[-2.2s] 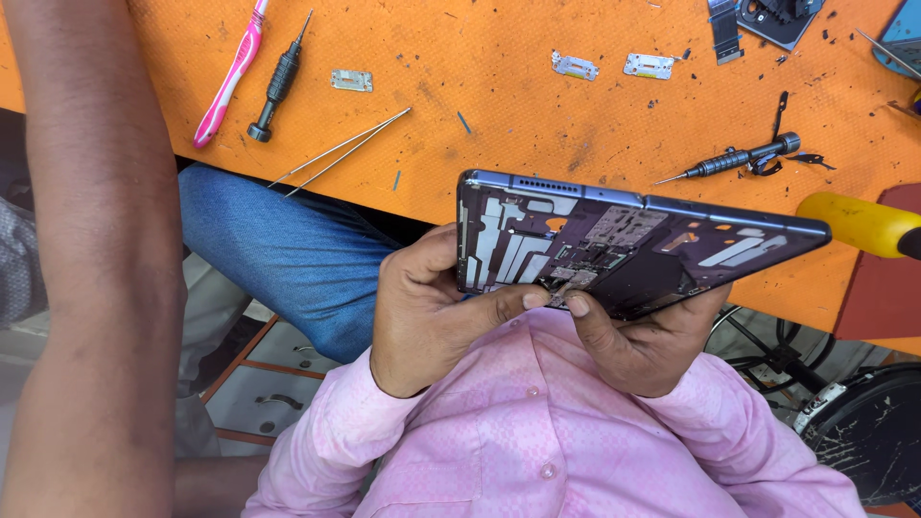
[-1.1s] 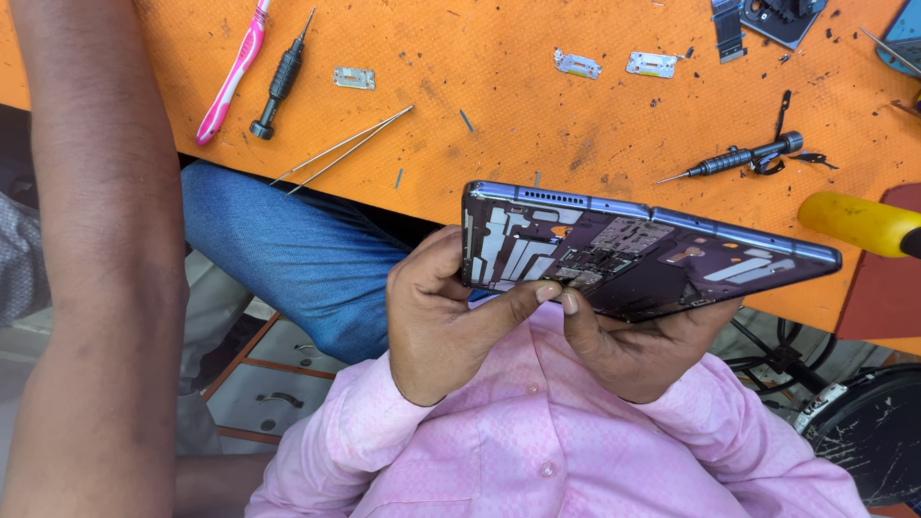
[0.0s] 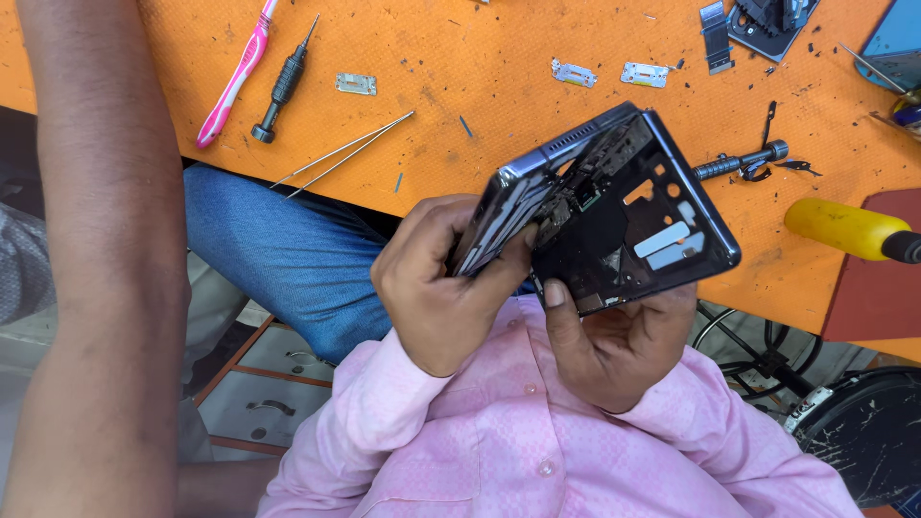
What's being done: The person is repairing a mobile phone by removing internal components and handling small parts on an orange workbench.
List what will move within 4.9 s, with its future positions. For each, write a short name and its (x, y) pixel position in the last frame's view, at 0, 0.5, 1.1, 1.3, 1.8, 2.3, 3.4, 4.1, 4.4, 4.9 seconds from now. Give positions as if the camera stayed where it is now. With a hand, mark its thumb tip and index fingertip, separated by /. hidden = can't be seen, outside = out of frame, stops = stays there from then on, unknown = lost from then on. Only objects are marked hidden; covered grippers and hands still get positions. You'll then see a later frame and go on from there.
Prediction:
foldable phone chassis: (597, 209) (576, 203) (565, 198) (567, 197) (561, 227) (567, 204) (563, 198) stops
silver razor blade: (355, 83) (355, 83) (355, 83) (355, 83) (355, 83) (355, 83) (355, 83) (362, 75) (437, 106) hidden
left hand: (516, 238)/(487, 212) (516, 258)/(510, 232) (519, 263)/(511, 239) (511, 260)/(508, 236) (506, 234)/(520, 192) (515, 205)/(534, 164) (517, 204)/(542, 124) (344, 84)/(342, 73) (414, 135)/(423, 112) (517, 196)/(528, 183)
right hand: (559, 284)/(609, 258) (583, 304)/(630, 255) (583, 292)/(621, 214) (579, 286)/(608, 219) (600, 287)/(624, 295) (559, 252)/(557, 223) (551, 249)/(537, 210) stops

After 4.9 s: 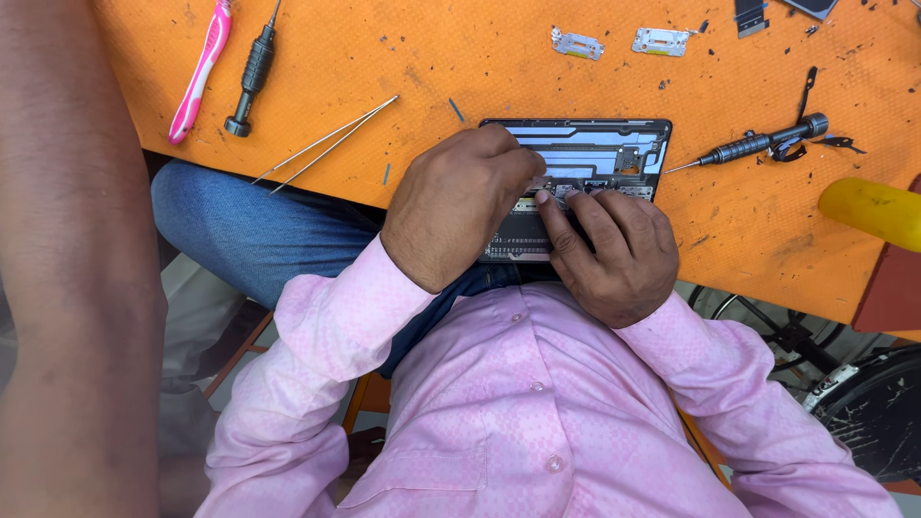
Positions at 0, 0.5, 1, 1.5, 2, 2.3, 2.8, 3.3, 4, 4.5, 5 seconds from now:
left hand: (519, 185)/(531, 170) (524, 198)/(536, 184) (521, 205)/(534, 193) (514, 205)/(533, 190) (518, 207)/(527, 195) (514, 208)/(525, 197) (517, 214)/(521, 203) (524, 211)/(528, 192) (529, 187)/(530, 181) (525, 179)/(525, 175) (516, 184)/(526, 176)
right hand: (557, 234)/(542, 199) (554, 238)/(543, 200) (559, 234)/(555, 208) (560, 209)/(567, 192) (564, 203)/(567, 185) (568, 229)/(567, 213) (648, 203)/(653, 204) (570, 232)/(553, 193) (582, 227)/(552, 191) (580, 219)/(549, 189) (577, 216)/(549, 190)

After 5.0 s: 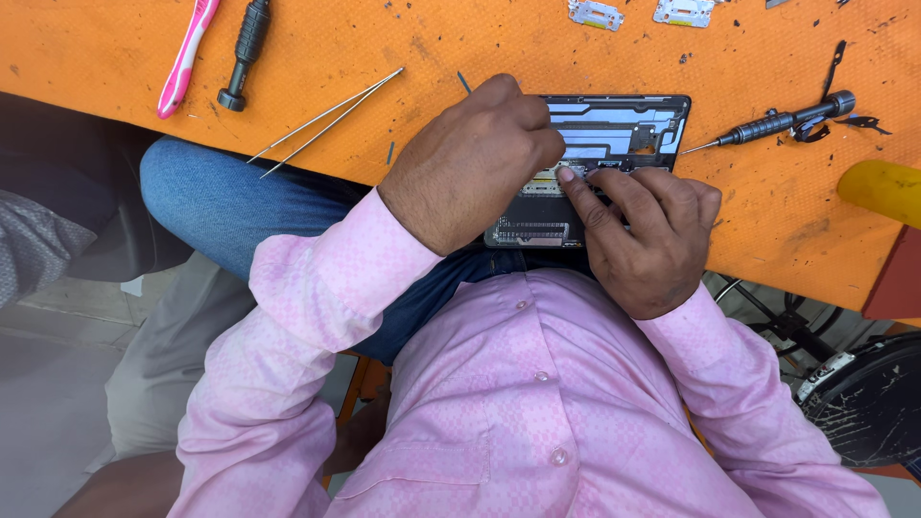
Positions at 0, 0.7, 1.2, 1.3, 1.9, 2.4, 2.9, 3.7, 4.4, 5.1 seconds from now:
foldable phone chassis: (583, 170) (583, 170) (581, 172) (584, 169) (624, 164) (651, 163) (660, 172) (662, 175) (668, 189) (645, 187)
silver razor blade: hidden (504, 91) (530, 86) (527, 77) (509, 174) stops
left hand: (530, 168)/(541, 160) (484, 126)/(496, 88) (510, 133)/(530, 92) (520, 134)/(533, 88) (533, 176)/(526, 102) (552, 222)/(528, 174) (567, 238)/(525, 205) (567, 245)/(537, 205) (571, 247)/(535, 195) (541, 209)/(503, 200)
right hand: (592, 204)/(564, 175) (608, 222)/(614, 199) (590, 277)/(564, 257) (594, 275)/(572, 253) (607, 249)/(604, 217) (639, 244)/(711, 176) (595, 243)/(752, 175) (593, 243)/(745, 172) (598, 248)/(758, 186) (586, 253)/(645, 232)

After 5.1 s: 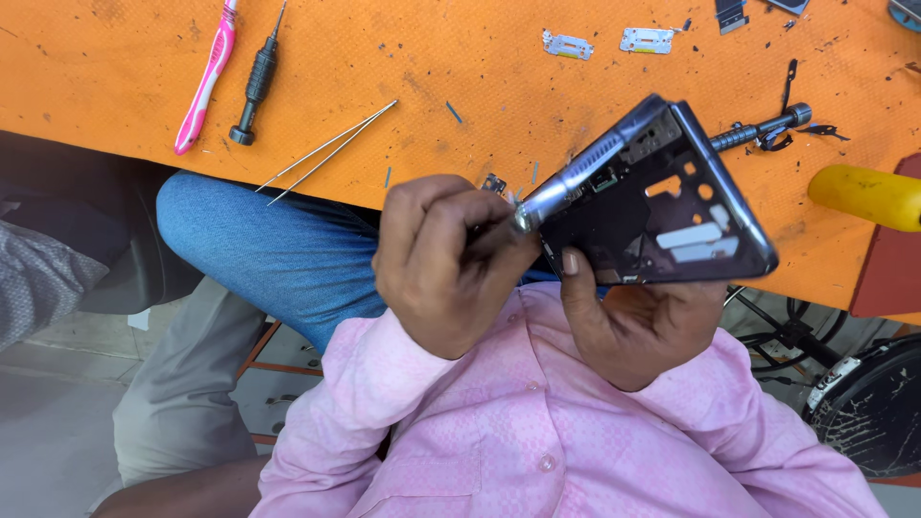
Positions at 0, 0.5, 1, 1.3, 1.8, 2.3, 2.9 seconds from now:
foldable phone chassis: (626, 194) (612, 189) (603, 193) (613, 204) (580, 184) (585, 184) (594, 176)
left hand: (529, 217)/(492, 208) (531, 216)/(495, 205) (528, 245)/(490, 204) (536, 252)/(503, 201) (520, 225)/(495, 180) (530, 216)/(504, 147) (525, 211)/(524, 195)
right hand: (575, 258)/(627, 234) (557, 271)/(602, 249) (590, 286)/(644, 211) (583, 294)/(578, 240) (559, 262)/(546, 223) (553, 264)/(546, 222) (554, 255)/(552, 217)

